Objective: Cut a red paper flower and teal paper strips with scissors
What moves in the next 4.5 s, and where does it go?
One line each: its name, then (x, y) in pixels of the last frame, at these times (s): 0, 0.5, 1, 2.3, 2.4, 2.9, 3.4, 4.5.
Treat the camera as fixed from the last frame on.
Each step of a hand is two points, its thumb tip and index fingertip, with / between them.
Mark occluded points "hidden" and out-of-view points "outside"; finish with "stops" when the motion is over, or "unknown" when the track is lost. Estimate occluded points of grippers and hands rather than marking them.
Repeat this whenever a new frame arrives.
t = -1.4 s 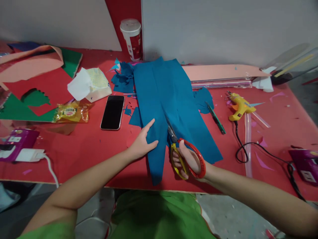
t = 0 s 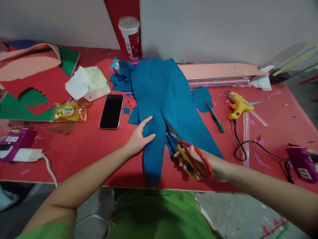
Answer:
scissors with red and yellow handles: (183, 147) (186, 144) (182, 139) (173, 131) (173, 131) (173, 131) (174, 131) (185, 134)
left hand: (156, 133)/(152, 116) (156, 133)/(152, 116) (156, 132)/(151, 115) (156, 134)/(151, 115) (157, 134)/(152, 115) (157, 134)/(152, 116) (156, 134)/(151, 116) (149, 128)/(145, 116)
right hand: (188, 142)/(176, 158) (195, 140)/(180, 156) (189, 127)/(175, 151) (175, 119)/(171, 141) (175, 119)/(171, 141) (175, 119)/(173, 141) (172, 121)/(175, 140) (193, 133)/(178, 144)

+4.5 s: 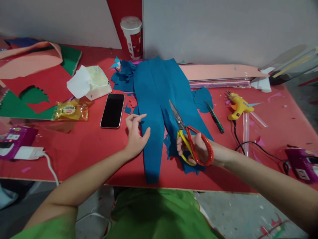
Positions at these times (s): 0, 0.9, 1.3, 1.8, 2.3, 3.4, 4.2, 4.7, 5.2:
scissors with red and yellow handles: (186, 134) (166, 133) (171, 134) (171, 131) (175, 136) (198, 139) (193, 135) (191, 131) (180, 120)
left hand: (150, 128)/(147, 115) (159, 131)/(155, 139) (158, 133)/(154, 140) (159, 131)/(154, 140) (163, 135)/(160, 145) (143, 121)/(141, 113) (144, 118)/(143, 109) (153, 127)/(151, 111) (151, 125)/(149, 108)
right hand: (194, 133)/(179, 143) (174, 133)/(175, 144) (187, 134)/(193, 145) (187, 132)/(191, 144) (184, 151)/(170, 143) (195, 138)/(194, 150) (184, 134)/(192, 146) (183, 127)/(188, 143) (172, 115)/(178, 129)

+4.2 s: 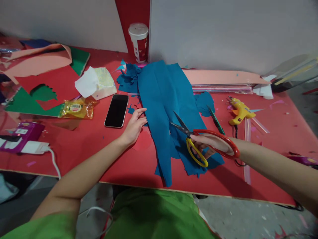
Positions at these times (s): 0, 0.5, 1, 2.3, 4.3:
scissors with red and yellow handles: (195, 137) (193, 133) (182, 122) (175, 114) (175, 115)
left hand: (147, 118)/(147, 110) (156, 127)/(154, 112) (154, 125)/(153, 109) (155, 128)/(150, 107) (156, 129)/(152, 108)
right hand: (186, 135)/(193, 148) (185, 129)/(190, 145) (175, 116)/(180, 131) (167, 110)/(173, 124) (167, 107)/(174, 120)

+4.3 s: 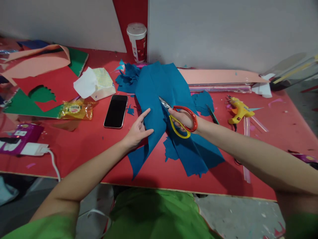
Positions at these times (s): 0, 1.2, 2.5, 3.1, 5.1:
scissors with red and yellow handles: (174, 115) (182, 118) hidden (197, 104) (177, 109)
large teal paper sheet: (163, 109) (164, 110) (173, 118) (174, 120) (173, 121)
left hand: (156, 129)/(151, 108) (150, 119)/(143, 102) (149, 91)/(151, 76) (154, 94)/(155, 82) (159, 96)/(156, 82)
right hand: (166, 107)/(173, 120) (189, 107)/(179, 129) unknown

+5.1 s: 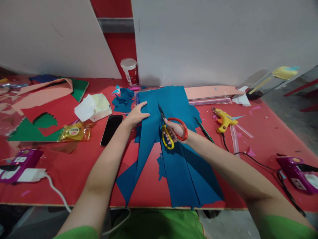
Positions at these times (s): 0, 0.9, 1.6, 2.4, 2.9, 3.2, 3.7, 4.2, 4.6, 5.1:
scissors with red and yellow handles: (167, 125) (167, 125) (167, 125) (167, 124) (166, 117) (165, 115) stops
right hand: (163, 119)/(164, 132) (163, 117)/(165, 130) (161, 120)/(165, 130) (175, 114)/(161, 131) (177, 106)/(162, 124) (175, 104)/(162, 121) (167, 105)/(161, 121) (165, 106)/(162, 120) (163, 108)/(163, 120) (159, 111)/(161, 121)

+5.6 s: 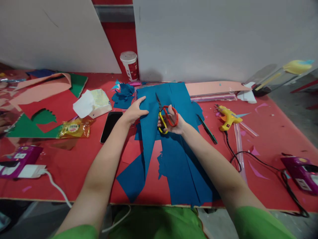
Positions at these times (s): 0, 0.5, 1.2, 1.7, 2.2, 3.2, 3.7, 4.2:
scissors with red and yellow handles: (163, 112) (166, 112) (164, 102) (162, 101) (161, 100) hidden (163, 102) (164, 98)
right hand: (168, 103)/(160, 118) (173, 101)/(162, 119) (172, 88)/(161, 108) (163, 89)/(159, 105) (158, 92)/(158, 104) unknown

